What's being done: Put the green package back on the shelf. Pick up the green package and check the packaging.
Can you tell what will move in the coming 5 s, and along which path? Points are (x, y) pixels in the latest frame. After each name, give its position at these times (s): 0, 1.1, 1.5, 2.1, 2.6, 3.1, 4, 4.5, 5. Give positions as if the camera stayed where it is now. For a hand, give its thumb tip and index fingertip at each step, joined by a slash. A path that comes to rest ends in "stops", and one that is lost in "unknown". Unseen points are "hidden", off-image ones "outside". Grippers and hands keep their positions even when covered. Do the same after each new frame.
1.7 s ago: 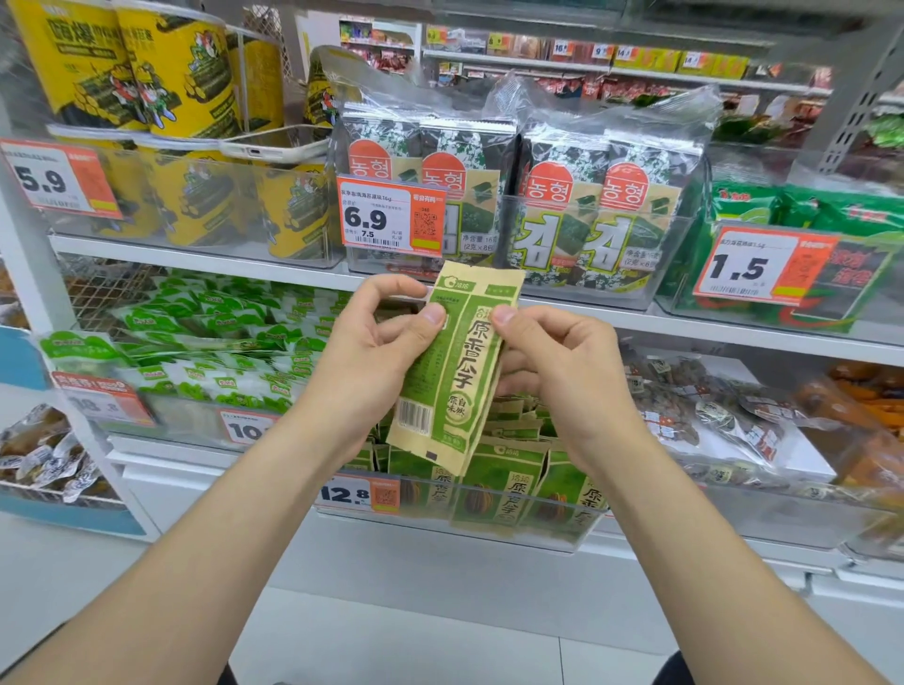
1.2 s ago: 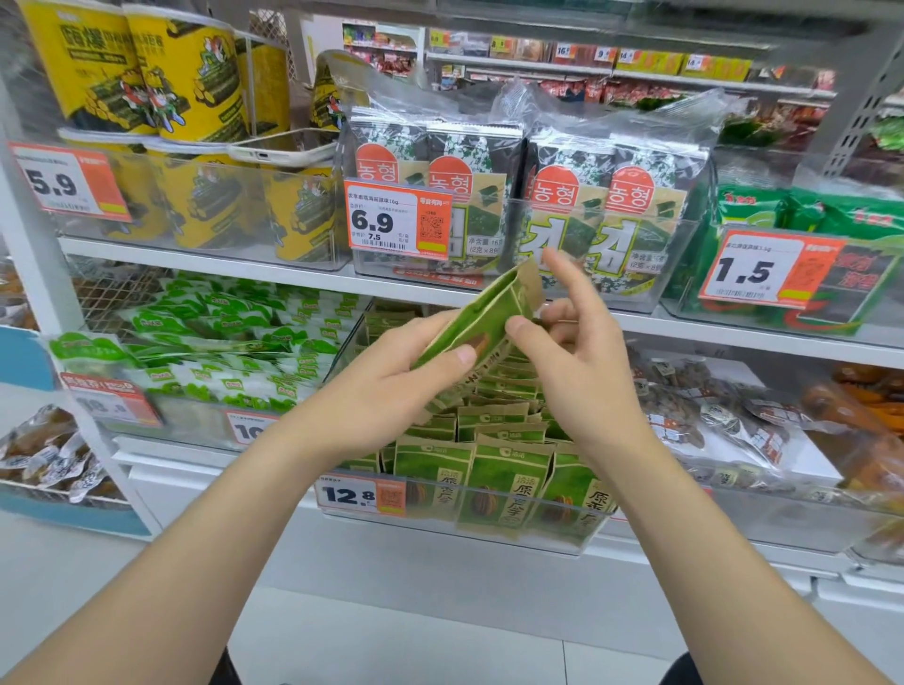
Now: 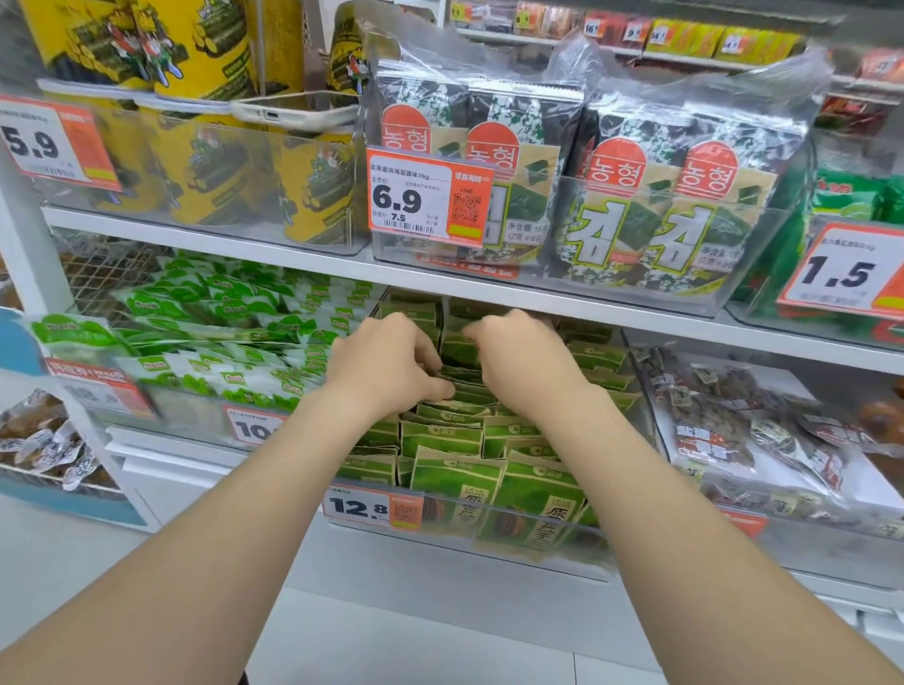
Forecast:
green sunflower seed packet: hidden hidden hidden hidden hidden (496, 326) (514, 377) (505, 365) (496, 279)
left hand: (458, 381)/(437, 364) (449, 365)/(443, 370) (451, 363)/(443, 364) (444, 367)/(432, 343) (440, 367)/(444, 346) (414, 355)/(423, 359) (547, 287)/(539, 320) (501, 283)/(511, 288) (523, 346)/(479, 290)
right hand: (501, 348)/(469, 328) (495, 360)/(464, 318) (495, 366)/(477, 365) (482, 346)/(472, 296) (488, 342)/(467, 331) (539, 311)/(531, 314) (562, 298)/(545, 294) (517, 330)/(529, 318) (511, 327)/(520, 350)

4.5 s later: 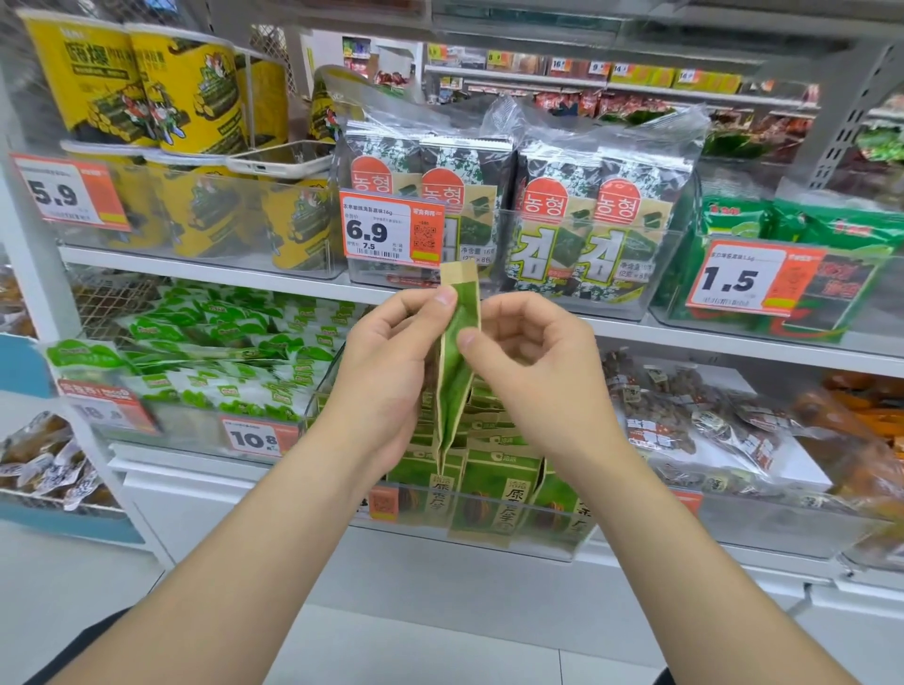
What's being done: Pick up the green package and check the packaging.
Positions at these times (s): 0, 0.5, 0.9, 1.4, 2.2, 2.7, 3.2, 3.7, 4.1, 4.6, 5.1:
green sunflower seed packet: (455, 364) (443, 295) (437, 309) (429, 347) (476, 382) (479, 393) (470, 399) (442, 313) (444, 339) (460, 376) (464, 405)
left hand: (448, 299)/(458, 302) (464, 348)/(434, 305) (452, 367)/(418, 316) (431, 326)/(440, 333) (438, 330)/(462, 332) (455, 343)/(465, 345) (448, 338)/(449, 347) (457, 332)/(434, 329) (453, 393)/(436, 354) (460, 382)/(480, 352) (427, 389)/(466, 385)
right hand: (463, 336)/(472, 326) (455, 333)/(466, 352) (456, 337)/(452, 371) (458, 354)/(448, 392) (503, 332)/(484, 341) (483, 322)/(467, 347) (462, 358)/(476, 363) (459, 357)/(472, 367) (463, 353)/(464, 386) (469, 355)/(514, 286) (505, 335)/(493, 345)

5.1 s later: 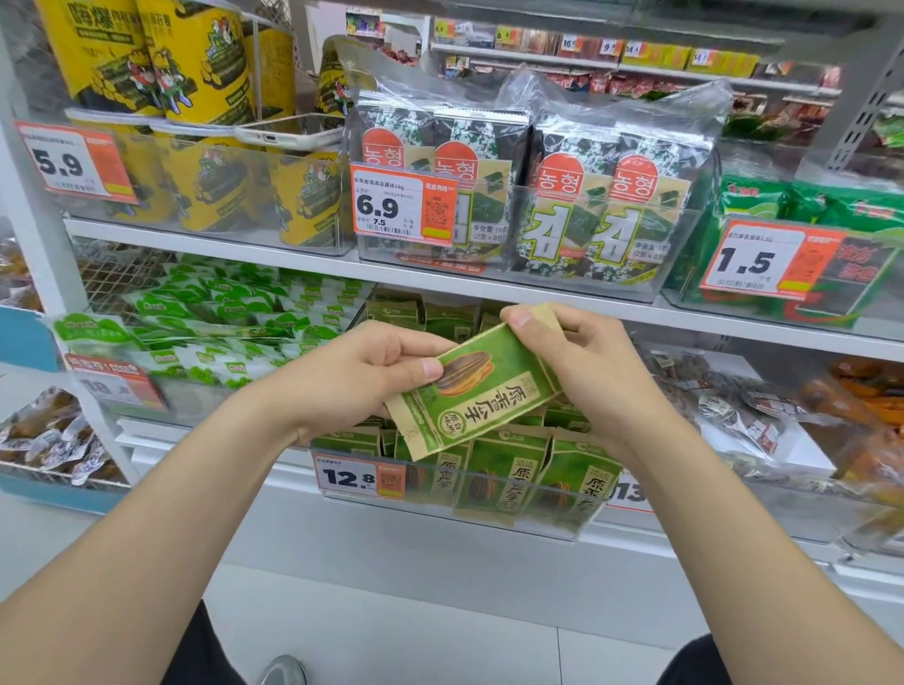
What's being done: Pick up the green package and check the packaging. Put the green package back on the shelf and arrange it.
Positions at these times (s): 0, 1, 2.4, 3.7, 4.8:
green sunflower seed packet: (475, 383) (437, 333) hidden hidden hidden
green sunflower seed packet: hidden hidden hidden (492, 309) (478, 336)
left hand: (438, 367)/(477, 364) (415, 361)/(419, 356) (409, 357)/(404, 367) (462, 278)/(465, 259) (463, 275)/(471, 277)
right hand: (517, 313)/(504, 323) (475, 341)/(454, 317) (417, 328)/(444, 329) (531, 258)/(530, 245) (472, 323)/(486, 311)

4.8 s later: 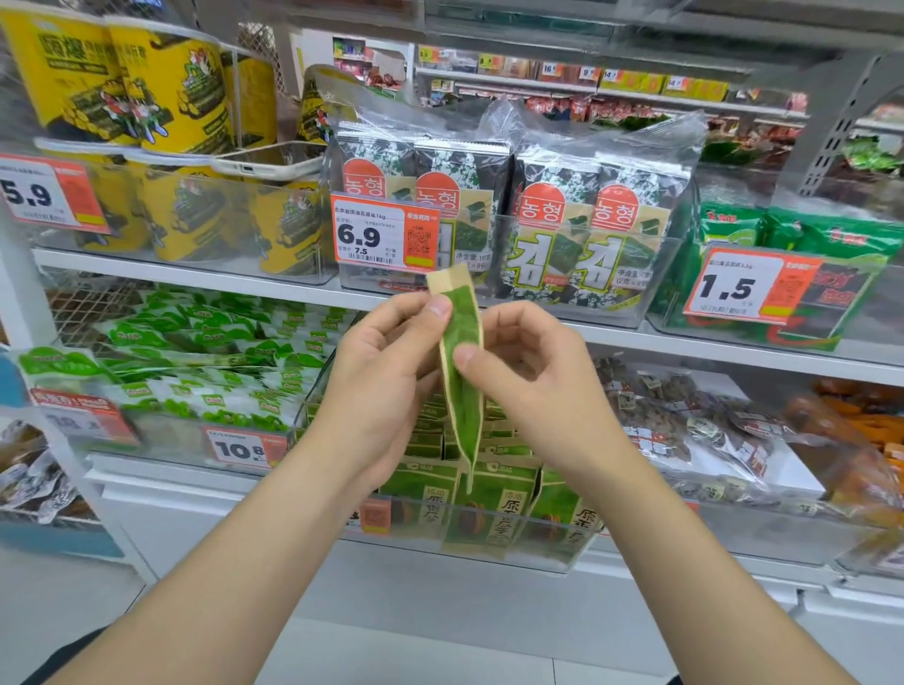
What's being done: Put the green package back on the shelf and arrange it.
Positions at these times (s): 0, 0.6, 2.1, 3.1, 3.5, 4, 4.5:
green sunflower seed packet: (462, 370) (475, 334) (508, 421) (455, 370) (482, 307) (488, 342) (474, 386)
left hand: (445, 308)/(454, 310) (478, 389)/(457, 321) (465, 351)/(485, 359) (415, 318)/(435, 328) (488, 366)/(467, 311) (456, 357)/(486, 342) (426, 358)/(450, 349)
right hand: (456, 356)/(470, 343) (479, 336)/(487, 383) (530, 345)/(495, 363) (445, 399)/(484, 376) (487, 335)/(477, 379) (492, 345)/(529, 307) (499, 354)/(514, 350)

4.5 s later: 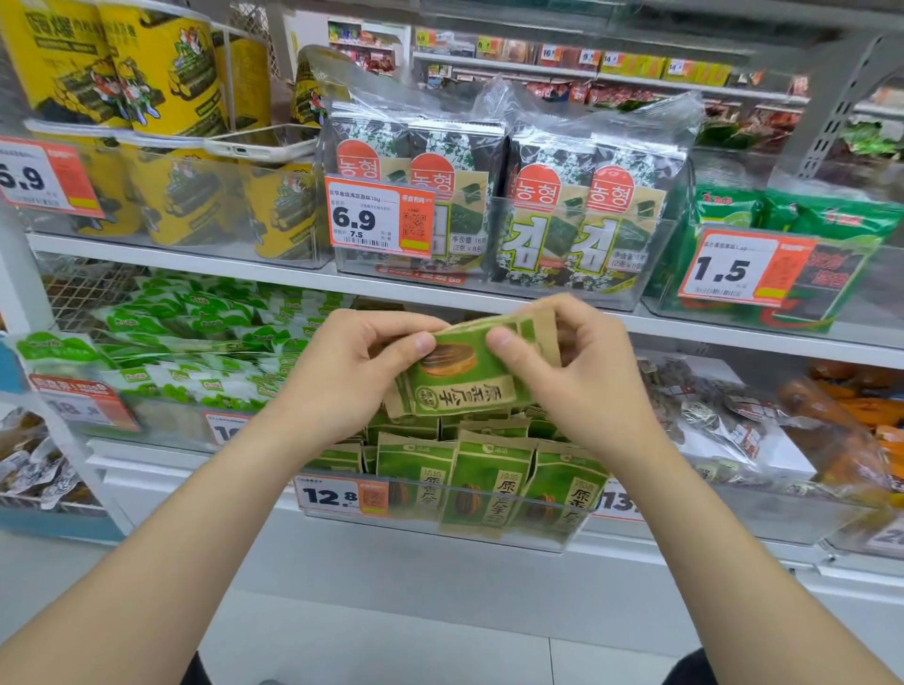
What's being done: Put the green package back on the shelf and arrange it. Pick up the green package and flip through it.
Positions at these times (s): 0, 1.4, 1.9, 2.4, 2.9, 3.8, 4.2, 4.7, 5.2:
green sunflower seed packet: (470, 367) (410, 354) hidden hidden hidden hidden hidden hidden hidden
left hand: (422, 340)/(446, 331) (409, 390)/(390, 379) (412, 388)/(392, 376) (388, 395)/(372, 385) (402, 398)/(379, 366) (421, 448)/(407, 403) (468, 435)/(436, 403) (458, 428)/(438, 404) (457, 430)/(463, 407)
right hand: (494, 336)/(510, 332) (448, 376)/(430, 345) (445, 357)/(425, 316) (404, 359)/(423, 313) (393, 339)/(420, 320) (484, 430)/(478, 414) (477, 424)/(503, 455) (475, 407)/(475, 403) (485, 405)/(490, 402)

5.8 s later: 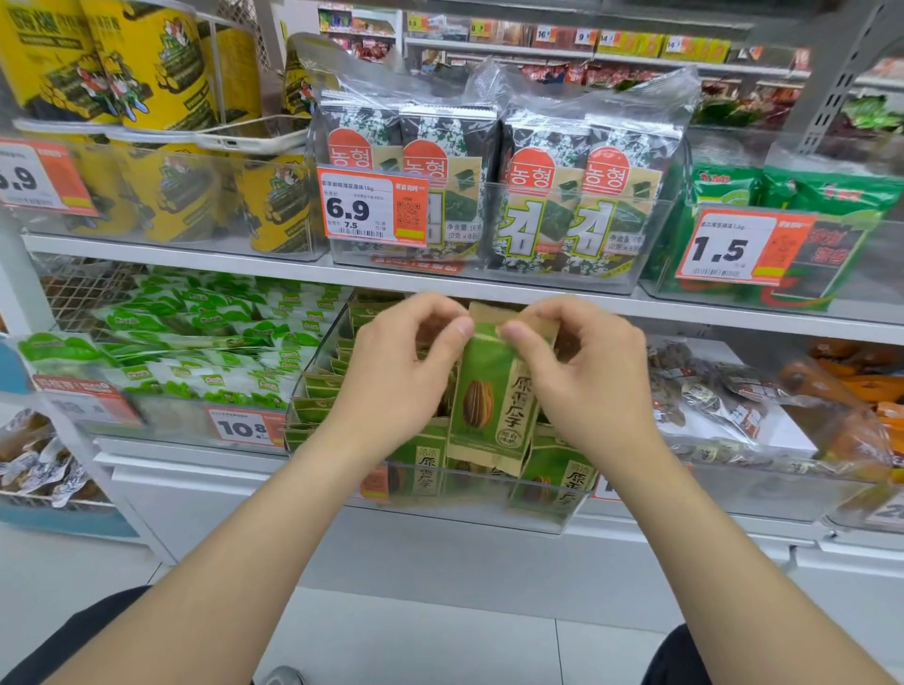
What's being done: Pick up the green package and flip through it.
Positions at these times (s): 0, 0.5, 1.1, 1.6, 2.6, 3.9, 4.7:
green sunflower seed packet: (496, 388) (479, 356) (481, 355) (492, 286) (509, 335) (522, 374) (495, 288)
left hand: (465, 329)/(467, 331) (467, 300)/(478, 287) (480, 290)/(495, 296) (494, 299)/(478, 301) (491, 321)/(469, 312) (496, 316)/(501, 319) (520, 329)/(473, 298)
right hand: (513, 327)/(520, 332) (515, 285)/(501, 283) (494, 312)/(500, 312) (491, 318)/(502, 354) (527, 336)/(515, 335) (522, 302)/(506, 321) (523, 332)/(519, 342)

